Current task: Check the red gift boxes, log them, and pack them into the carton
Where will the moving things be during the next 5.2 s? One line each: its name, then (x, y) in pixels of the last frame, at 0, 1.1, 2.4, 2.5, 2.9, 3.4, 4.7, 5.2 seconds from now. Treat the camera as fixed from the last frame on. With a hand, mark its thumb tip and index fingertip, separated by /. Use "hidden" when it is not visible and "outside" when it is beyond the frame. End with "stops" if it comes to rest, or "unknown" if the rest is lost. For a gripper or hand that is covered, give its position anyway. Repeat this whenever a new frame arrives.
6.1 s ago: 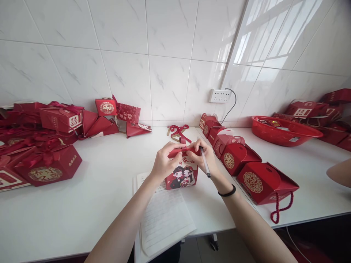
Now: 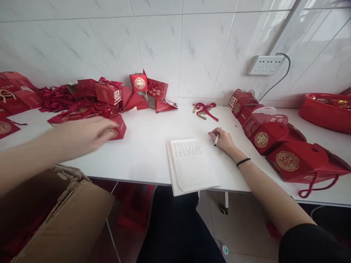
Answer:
red hexagonal gift box with ribbon bow and gold emblem: (111, 127) (111, 127) (111, 127) (111, 127) (111, 127) (111, 127) (134, 130) (165, 167)
clear pen with black cap: (217, 138) (211, 140) (206, 142) (205, 144) (214, 135) (223, 132) (214, 135) (199, 181)
lined notebook: (191, 165) (200, 167) (196, 164) stops
right hand: (211, 134)/(211, 136) (187, 140)/(194, 144) (187, 150)/(195, 153) (188, 151)/(194, 154) (196, 133)/(204, 141) (205, 126)/(207, 132) (204, 128)/(203, 137) (184, 157)/(186, 150)

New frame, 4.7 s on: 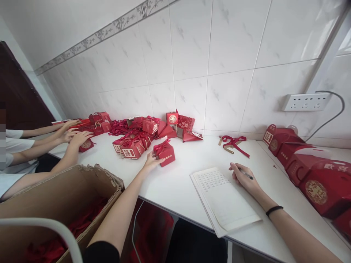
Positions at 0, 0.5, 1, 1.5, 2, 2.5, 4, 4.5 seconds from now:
red hexagonal gift box with ribbon bow and gold emblem: (165, 154) (187, 193) (190, 196) (189, 198) (189, 198) (189, 197) (193, 194) (191, 199)
clear pen with black cap: (243, 172) (217, 217) (217, 189) (216, 189) (226, 219) (226, 226) (181, 245) (216, 221)
left hand: (166, 159)/(155, 150) (177, 209)/(175, 177) (191, 180)/(192, 182) (189, 183)/(190, 187) (189, 180)/(187, 184) (188, 184)/(187, 185) (191, 184)/(190, 186) (192, 185)/(189, 187)
right hand: (230, 162)/(230, 171) (204, 187)/(206, 181) (204, 173)/(202, 171) (200, 177)/(204, 175) (203, 194)/(211, 195) (204, 196)/(212, 199) (177, 212)/(175, 229) (205, 195)/(217, 199)

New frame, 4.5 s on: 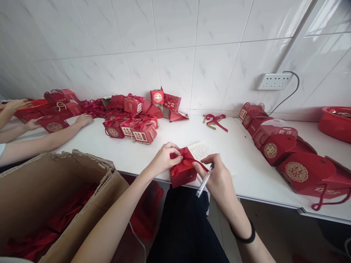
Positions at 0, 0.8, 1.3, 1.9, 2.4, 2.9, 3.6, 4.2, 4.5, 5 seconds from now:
clear pen with black cap: (205, 180) (195, 155) (209, 148) (208, 148) (205, 163) (205, 161) (204, 164) (206, 159) (207, 159) (209, 157)
left hand: (182, 158)/(180, 160) (183, 159)/(182, 160) (181, 158)/(181, 159) (182, 159)/(182, 160) (182, 159)/(182, 159) (184, 156)/(182, 156) (171, 155)/(166, 165) (185, 154)/(186, 155) (183, 152)/(186, 155) (183, 151)/(185, 155)
right hand: (196, 163)/(205, 165) (184, 150)/(192, 150) (188, 147)/(193, 148) (189, 146)/(186, 145) (187, 155)/(189, 146) (188, 149)/(191, 151) (192, 151)/(194, 150) (190, 150)/(194, 146) stops

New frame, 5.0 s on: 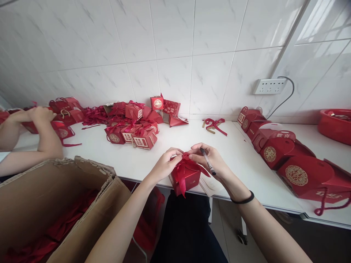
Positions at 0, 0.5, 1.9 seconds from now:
left hand: (182, 155)/(185, 159) (184, 157)/(187, 161) (175, 164)/(175, 161)

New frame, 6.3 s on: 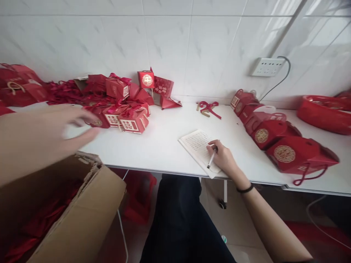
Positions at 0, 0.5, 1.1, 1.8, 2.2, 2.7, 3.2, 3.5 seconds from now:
clear pen with black cap: (212, 157) (231, 152) (216, 138) (216, 137) (218, 137) (222, 133) (230, 131) (228, 130)
left hand: (128, 131)/(129, 128) (200, 135)/(198, 132) (200, 137)/(199, 134) (201, 138)/(199, 134) (201, 138)/(199, 134) (201, 138)/(199, 133) (176, 120)/(178, 115) (137, 114)/(114, 109)
right hand: (208, 147)/(208, 145) (211, 139)/(209, 141) (196, 141)/(205, 146) (197, 143)/(205, 146) (199, 141)/(207, 146) (203, 132)/(213, 139) (213, 124)/(214, 130) (212, 124)/(213, 130)

